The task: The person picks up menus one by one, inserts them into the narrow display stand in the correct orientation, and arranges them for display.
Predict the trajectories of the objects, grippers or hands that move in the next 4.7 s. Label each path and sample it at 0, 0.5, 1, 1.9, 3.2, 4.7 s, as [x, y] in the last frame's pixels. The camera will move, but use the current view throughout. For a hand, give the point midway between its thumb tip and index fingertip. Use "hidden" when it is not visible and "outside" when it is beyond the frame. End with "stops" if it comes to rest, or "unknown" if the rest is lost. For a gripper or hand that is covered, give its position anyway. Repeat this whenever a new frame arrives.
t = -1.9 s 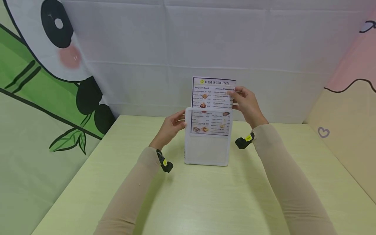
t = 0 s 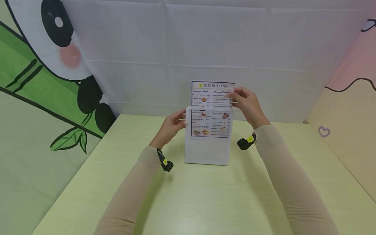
dim sum menu sheet: [211, 110] [210, 111] [209, 115] [211, 117] [210, 119] [211, 122]

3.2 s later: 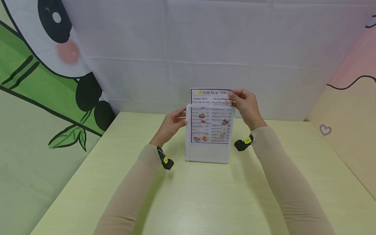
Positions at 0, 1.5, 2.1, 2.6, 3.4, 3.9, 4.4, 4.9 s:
dim sum menu sheet: [211, 116] [212, 118] [211, 119] [212, 120] [211, 121] [211, 123] stops

